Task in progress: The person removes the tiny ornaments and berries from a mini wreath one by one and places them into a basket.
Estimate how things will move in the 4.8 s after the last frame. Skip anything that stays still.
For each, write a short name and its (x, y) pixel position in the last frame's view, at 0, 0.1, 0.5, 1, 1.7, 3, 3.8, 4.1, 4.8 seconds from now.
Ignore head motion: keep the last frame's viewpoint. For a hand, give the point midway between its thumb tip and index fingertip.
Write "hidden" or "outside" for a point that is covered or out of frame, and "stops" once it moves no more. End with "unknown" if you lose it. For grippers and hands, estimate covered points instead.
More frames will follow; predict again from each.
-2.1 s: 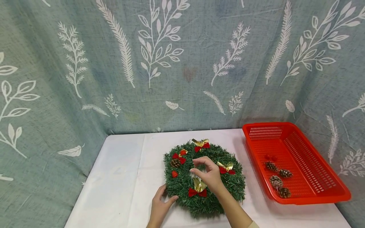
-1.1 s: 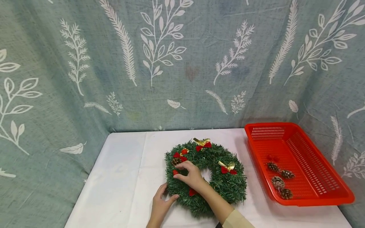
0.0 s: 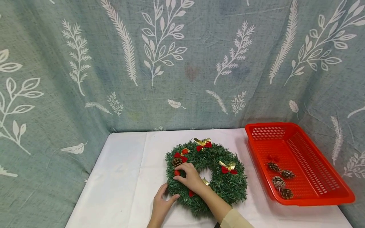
small red berry ornament: (177, 173) (177, 173) (179, 173) (180, 172) (186, 170) (212, 159) (223, 159) (227, 158) (236, 152)
right hand: (167, 173) (168, 173) (170, 174) (170, 172) (177, 171) (205, 160) (216, 160) (220, 158) (228, 152)

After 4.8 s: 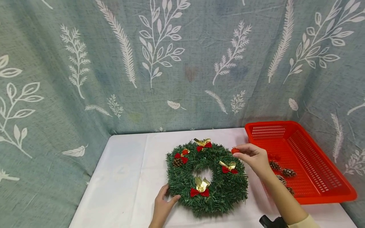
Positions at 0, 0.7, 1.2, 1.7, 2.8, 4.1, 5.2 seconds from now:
small red berry ornament: (236, 151) (242, 145) (251, 140) (260, 136) (269, 138) (264, 150) hidden
right hand: (227, 151) (234, 144) (243, 140) (250, 136) (260, 138) (254, 151) (255, 147)

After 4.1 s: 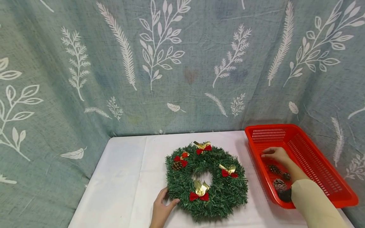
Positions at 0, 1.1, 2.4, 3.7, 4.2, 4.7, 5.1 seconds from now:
right hand: (254, 155) (255, 150) (253, 138) (230, 137) (222, 137) (214, 137) (206, 136)

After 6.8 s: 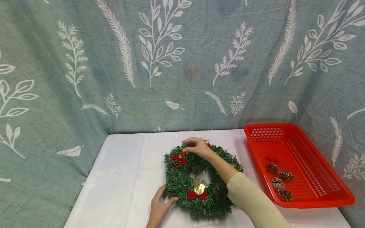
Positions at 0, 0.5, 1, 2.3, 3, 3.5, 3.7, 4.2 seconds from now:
small red berry ornament: (183, 153) (183, 153) (183, 153) (184, 153) (189, 150) (191, 152) stops
right hand: (176, 146) (176, 152) (175, 153) (176, 153) (181, 150) (183, 152) stops

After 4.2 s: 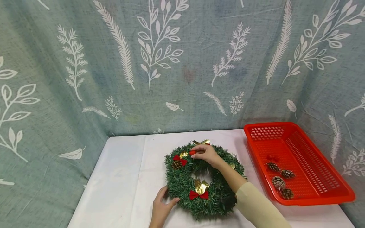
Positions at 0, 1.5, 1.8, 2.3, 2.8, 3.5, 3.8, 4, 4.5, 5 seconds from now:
small red berry ornament: (193, 153) (209, 154) (213, 155) (219, 157) (233, 149) (250, 144) (256, 141) (260, 139) (267, 136) (268, 137)
right hand: (185, 153) (202, 153) (205, 155) (212, 157) (225, 150) (243, 144) (249, 141) (252, 139) (259, 136) (259, 137)

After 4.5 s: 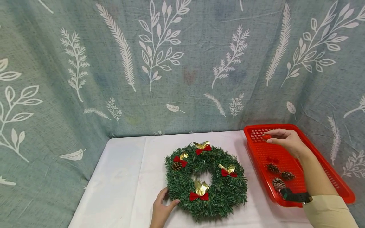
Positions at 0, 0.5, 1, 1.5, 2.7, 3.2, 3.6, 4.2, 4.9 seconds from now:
small red berry ornament: (267, 137) (267, 138) (266, 142) (265, 150) (264, 158) stops
right hand: (259, 137) (259, 139) (257, 142) (256, 150) (259, 157) (256, 153) (257, 147) (256, 144) (253, 140)

